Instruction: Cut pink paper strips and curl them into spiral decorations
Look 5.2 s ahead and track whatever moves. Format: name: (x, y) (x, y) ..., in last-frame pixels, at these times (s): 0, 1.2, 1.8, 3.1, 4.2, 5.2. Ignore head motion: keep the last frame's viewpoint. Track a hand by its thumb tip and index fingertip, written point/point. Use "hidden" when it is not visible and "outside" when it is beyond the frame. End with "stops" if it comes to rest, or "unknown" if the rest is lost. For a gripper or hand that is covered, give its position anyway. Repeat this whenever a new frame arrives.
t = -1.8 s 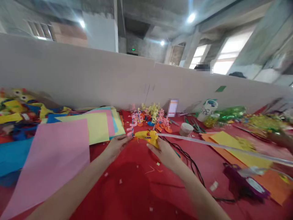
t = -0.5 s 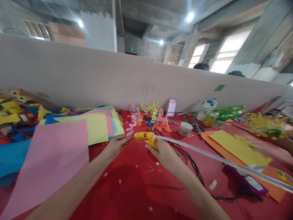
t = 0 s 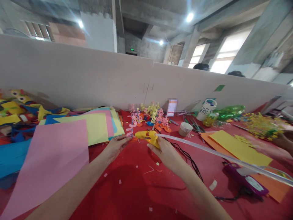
yellow hot glue gun: (149, 136) (176, 130) (172, 137) stops
pink paper spiral decoration with orange base: (130, 131) (132, 133) (133, 134) (138, 140) stops
left hand: (132, 138)/(131, 137) (132, 139)/(131, 133) (134, 141)/(132, 136) (142, 143)/(135, 132) (139, 141)/(134, 135) (137, 143)/(138, 134)
right hand: (150, 144)/(150, 143) (175, 135)/(175, 139) (175, 135)/(179, 143) (142, 150)/(141, 149) stops

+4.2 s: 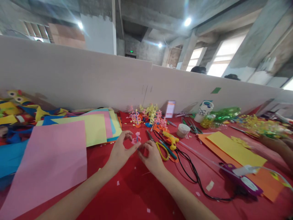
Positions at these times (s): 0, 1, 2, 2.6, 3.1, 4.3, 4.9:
pink paper spiral decoration with orange base: (136, 141) (138, 141) (138, 141) (134, 142) (137, 149) (139, 149) (141, 148)
left hand: (138, 143)/(133, 136) (135, 145)/(136, 135) (135, 143)/(136, 137) (135, 140)/(134, 138) (138, 145)/(137, 143) (140, 145)/(137, 142) (131, 136)/(135, 139)
right hand: (141, 151)/(139, 151) (141, 150)/(139, 150) (140, 152)/(139, 152) (137, 151)/(138, 151) (141, 145)/(140, 146) (141, 145)/(141, 145) (143, 144)/(143, 143)

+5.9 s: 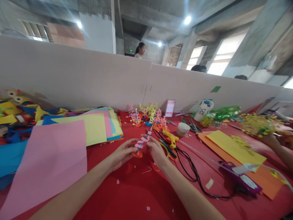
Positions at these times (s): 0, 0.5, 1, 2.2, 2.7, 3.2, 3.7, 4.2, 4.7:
pink paper spiral decoration with orange base: (141, 144) (141, 144) (142, 145) (141, 142) (143, 144) (143, 146) (140, 153) (136, 159) (133, 154)
left hand: (139, 149)/(139, 141) (139, 148)/(138, 140) (139, 151)/(139, 140) (139, 148)/(137, 137) (141, 151)/(140, 139) (142, 153)/(141, 139) (138, 144)/(141, 141) (139, 151)/(144, 149) (135, 146)/(135, 144)
right hand: (146, 143)/(143, 137) (145, 140)/(145, 138) (146, 139)/(148, 140) (144, 144)/(145, 134) (147, 139)/(147, 139) (146, 140)/(150, 142) (141, 148)/(145, 149) (135, 155)/(140, 155) (136, 154)/(140, 150)

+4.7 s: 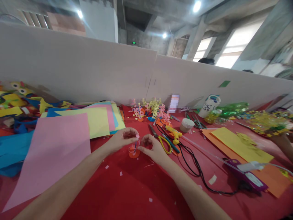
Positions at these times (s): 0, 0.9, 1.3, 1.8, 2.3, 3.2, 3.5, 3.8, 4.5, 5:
pink paper spiral decoration with orange base: (135, 147) (136, 146) (136, 147) (136, 147) (136, 147) (136, 147) (140, 144) (141, 145) (140, 144) (137, 139)
left hand: (137, 140)/(137, 138) (138, 136)/(135, 135) (139, 137)/(135, 136) (141, 139)/(138, 138) (141, 137)/(137, 137) (143, 139)/(139, 138) (137, 134)/(141, 132) (142, 145)/(143, 138) (143, 143)/(143, 137) (140, 137)/(140, 133)
right hand: (138, 148)/(142, 144) (142, 141)/(139, 140) (140, 143)/(138, 142) (139, 144)/(141, 142) (143, 138)/(141, 140) (139, 144)/(140, 144) (143, 140)/(144, 140) (144, 140)/(146, 140) (144, 139)/(144, 139) (175, 134)/(180, 141)

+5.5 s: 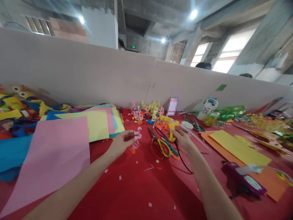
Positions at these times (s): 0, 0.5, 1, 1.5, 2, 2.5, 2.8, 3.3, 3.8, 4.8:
yellow hot glue gun: (170, 122) (157, 131) (151, 136) (149, 137) (151, 137) (169, 134) (176, 134) (175, 136) stops
pink paper spiral decoration with orange base: (136, 141) (130, 136) (131, 137) (132, 138) (132, 137) (132, 138) (132, 138) (136, 141) stops
left hand: (138, 139)/(138, 134) (132, 134)/(131, 130) (133, 137)/(132, 132) (133, 137)/(133, 133) (133, 137)/(133, 132) (133, 137)/(132, 132) (133, 137)/(133, 132) (137, 141)/(138, 137) (138, 143)/(140, 138) (138, 142)/(138, 133)
right hand: (171, 129)/(168, 131) (151, 141)/(149, 138) (149, 143)/(149, 142) stops

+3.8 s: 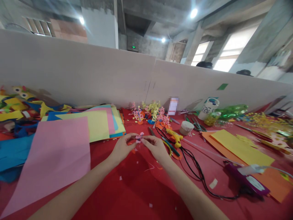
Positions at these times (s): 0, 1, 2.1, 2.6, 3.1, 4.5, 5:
pink paper spiral decoration with orange base: (138, 141) (136, 142) (140, 137) (139, 136) (132, 138) (135, 139) (138, 136)
left hand: (139, 143)/(140, 138) (139, 142)/(139, 133) (136, 137)/(138, 133) (139, 140)/(134, 131) (135, 135)/(129, 134) (130, 136)/(131, 131) (131, 133)/(134, 135)
right hand: (142, 140)/(139, 139) (143, 139)/(141, 140) (142, 143)/(142, 141) (141, 145)/(141, 141) (138, 148)/(138, 143) (139, 146)/(139, 142) (142, 143)/(142, 140)

